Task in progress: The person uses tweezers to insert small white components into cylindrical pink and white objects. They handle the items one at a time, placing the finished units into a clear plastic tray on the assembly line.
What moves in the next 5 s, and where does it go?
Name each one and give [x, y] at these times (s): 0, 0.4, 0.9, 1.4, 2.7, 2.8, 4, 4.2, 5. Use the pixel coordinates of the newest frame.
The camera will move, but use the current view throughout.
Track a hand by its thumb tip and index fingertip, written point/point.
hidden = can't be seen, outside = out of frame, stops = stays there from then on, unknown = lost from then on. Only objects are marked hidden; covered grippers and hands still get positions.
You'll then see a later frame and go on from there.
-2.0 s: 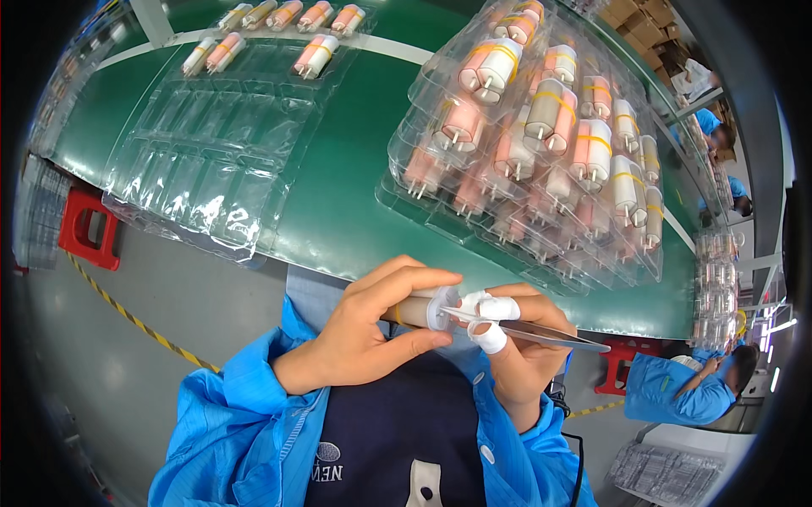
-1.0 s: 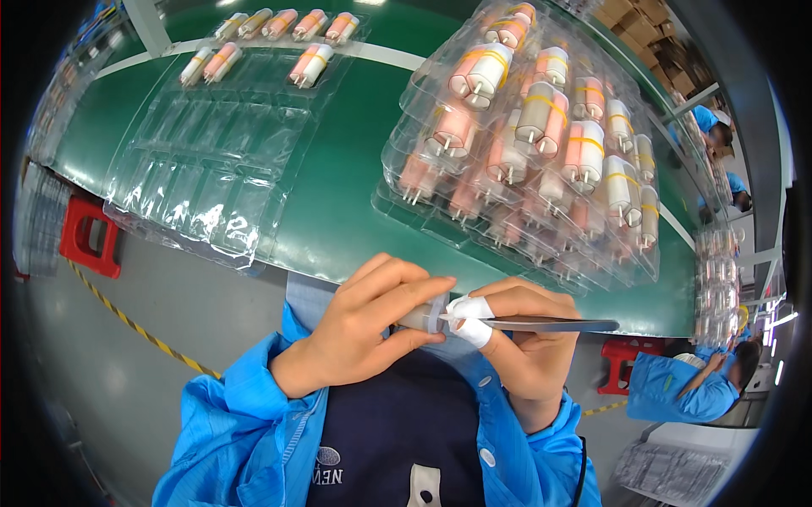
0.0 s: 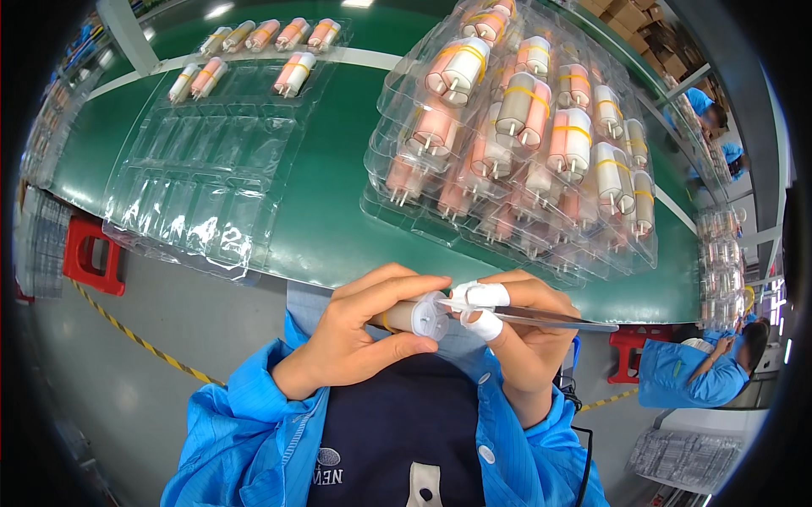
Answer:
metal tweezers: [530, 317] [531, 315] [530, 302] [542, 310] [539, 323] [539, 323] [541, 330] [546, 328] [533, 337]
left hand: [436, 352]/[444, 282] [437, 351]/[440, 281] [436, 346]/[447, 281] [438, 348]/[447, 285] [435, 332]/[440, 279] [435, 331]/[440, 278] [434, 342]/[428, 257] [435, 344]/[437, 266] [439, 342]/[439, 276]
right hand: [469, 318]/[477, 293] [465, 313]/[472, 293] [471, 308]/[467, 294] [489, 314]/[499, 289] [475, 315]/[484, 295] [475, 314]/[484, 294] [484, 330]/[495, 303] [489, 324]/[501, 297] [468, 322]/[475, 301]

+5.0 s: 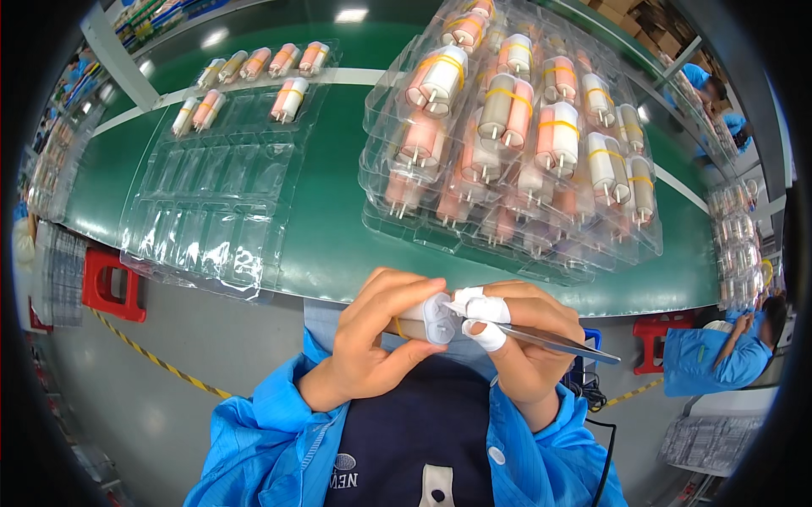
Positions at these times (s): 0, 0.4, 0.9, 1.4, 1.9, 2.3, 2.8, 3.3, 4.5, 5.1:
metal tweezers: [535, 336] [539, 305] [542, 311] [543, 318] [543, 327] [538, 334] [535, 343] [536, 334] [529, 313] [533, 310]
rubber-banded bundle of pink, white and grey cylinders: [424, 321] [429, 325] [425, 311] [425, 310] [428, 316] [428, 316] [427, 315] [424, 321] [421, 319] [408, 299]
left hand: [446, 346]/[440, 282] [442, 338]/[443, 287] [434, 347]/[427, 269] [433, 341]/[433, 271] [444, 343]/[438, 286] [443, 340]/[435, 287] [442, 335]/[424, 289] [446, 347]/[429, 298] [431, 331]/[429, 293] [435, 326]/[415, 268]
right hand: [470, 325]/[474, 304] [475, 313]/[470, 298] [498, 319]/[511, 291] [492, 326]/[504, 297] [487, 328]/[499, 302] [480, 335]/[493, 307] [472, 346]/[486, 314] [479, 332]/[488, 306] [468, 312]/[465, 299] [484, 318]/[493, 293]

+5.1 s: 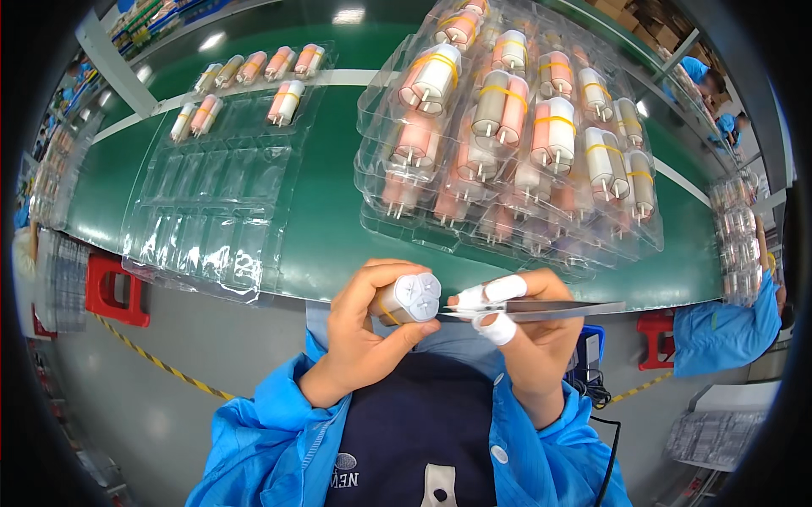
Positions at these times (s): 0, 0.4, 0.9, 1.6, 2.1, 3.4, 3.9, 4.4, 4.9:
metal tweezers: [533, 309] [524, 307] [529, 318] [532, 329] [536, 332] [530, 336] [538, 329] stops
rubber-banded bundle of pink, white and grey cylinders: [407, 299] [413, 306] [426, 321] [429, 326] [431, 328] [422, 331] [420, 318] [422, 311] [426, 318]
left hand: [435, 326]/[414, 268] [439, 336]/[421, 271] [431, 349]/[442, 276] [432, 352]/[448, 286] [435, 355]/[450, 288] [432, 354]/[444, 297] [426, 344]/[433, 291] [424, 333]/[441, 277] [428, 342]/[445, 285]
right hand: [483, 318]/[492, 292] [469, 315]/[475, 292] [474, 320]/[484, 295] [475, 328]/[481, 303] [472, 331]/[476, 309] [472, 335]/[467, 315] [477, 330]/[480, 308] [476, 332]/[482, 306] [476, 324]/[481, 301]

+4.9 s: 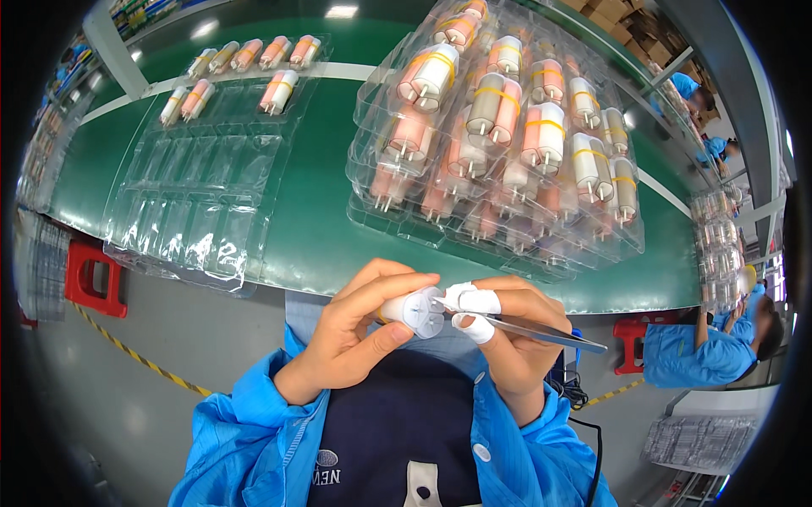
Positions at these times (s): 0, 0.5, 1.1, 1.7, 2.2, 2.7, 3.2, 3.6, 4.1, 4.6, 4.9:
metal tweezers: [520, 326] [534, 356] [563, 442] [607, 345] [589, 286] [577, 289] [572, 288] [568, 258] [568, 247] [571, 261] [569, 264]
rubber-banded bundle of pink, white and grey cylinders: [411, 311] [412, 337] [389, 370] [432, 290] [435, 256] [428, 256] [421, 256] [420, 260] [411, 259] [419, 266] [415, 266]
left hand: [413, 334]/[430, 279] [412, 361]/[438, 303] [414, 397]/[404, 337] [457, 328]/[448, 261] [456, 288]/[447, 229] [447, 288]/[441, 227] [443, 286]/[438, 227] [438, 286]/[440, 232] [441, 298]/[426, 227] [440, 302]/[429, 236] [438, 302]/[427, 237]
right hand: [461, 318]/[466, 295] [466, 345]/[470, 324] [477, 440]/[489, 419] [521, 338]/[539, 306] [502, 280]/[514, 243] [494, 278]/[501, 247] [487, 276]/[490, 246] [496, 268]/[492, 243] [503, 255]/[506, 227] [496, 260]/[501, 229] [492, 264]/[496, 232]

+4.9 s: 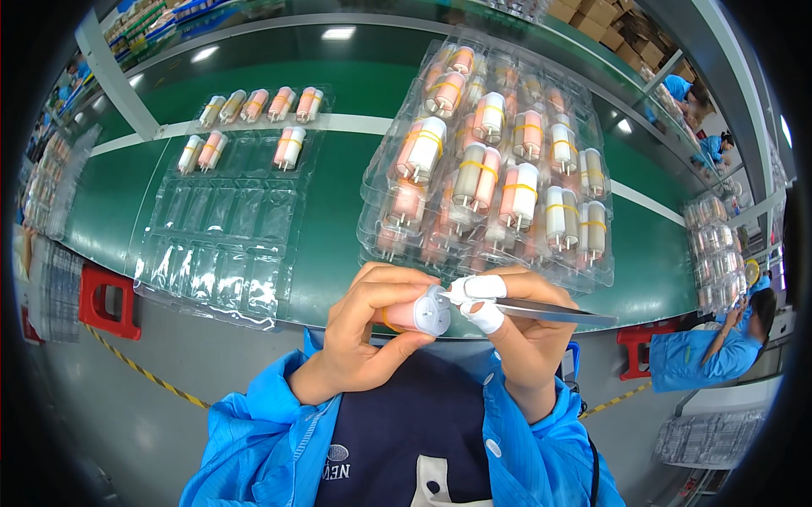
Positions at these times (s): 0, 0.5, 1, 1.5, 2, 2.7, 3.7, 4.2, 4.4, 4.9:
metal tweezers: [530, 309] [527, 313] [525, 312] [525, 296] [567, 319] [479, 314] stops
rubber-banded bundle of pink, white and grey cylinders: [415, 312] [414, 314] [414, 316] [420, 324] [395, 284] [408, 273] [420, 286] stops
right hand: [471, 311]/[474, 287] [472, 314]/[472, 293] [468, 312]/[466, 293] [477, 311]/[460, 298] [507, 322]/[512, 298] [435, 321]/[439, 307] stops

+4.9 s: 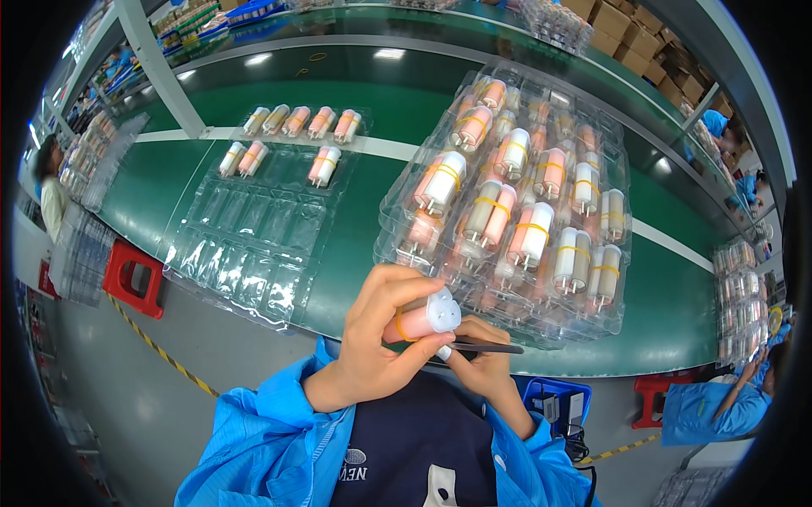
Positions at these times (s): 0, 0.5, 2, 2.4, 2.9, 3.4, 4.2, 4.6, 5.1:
metal tweezers: [480, 346] [480, 347] [484, 348] [485, 349] [485, 351] [484, 347] [521, 365] [651, 381] [643, 342]
rubber-banded bundle of pink, white and grey cylinders: [424, 317] [426, 321] hidden hidden [528, 111] stops
rubber-banded bundle of pink, white and grey cylinders: [324, 165] [324, 165] [324, 165] [324, 165] [324, 165] [331, 163] [295, 159] [329, 213] [352, 236]
left hand: [443, 336]/[434, 283] [438, 333]/[434, 288] [548, 115]/[534, 97] [552, 121]/[540, 103] [337, 128]/[334, 115] [338, 171]/[319, 164] [305, 169]/[291, 143] [307, 204]/[352, 172] [329, 223]/[361, 187]
right hand: [438, 346]/[446, 335] [437, 346]/[445, 334] [452, 357]/[453, 344] [454, 356]/[455, 344] [451, 356]/[451, 346] [448, 348]/[453, 337] [482, 365]/[492, 350] [647, 382]/[650, 360] [645, 335]/[641, 313]

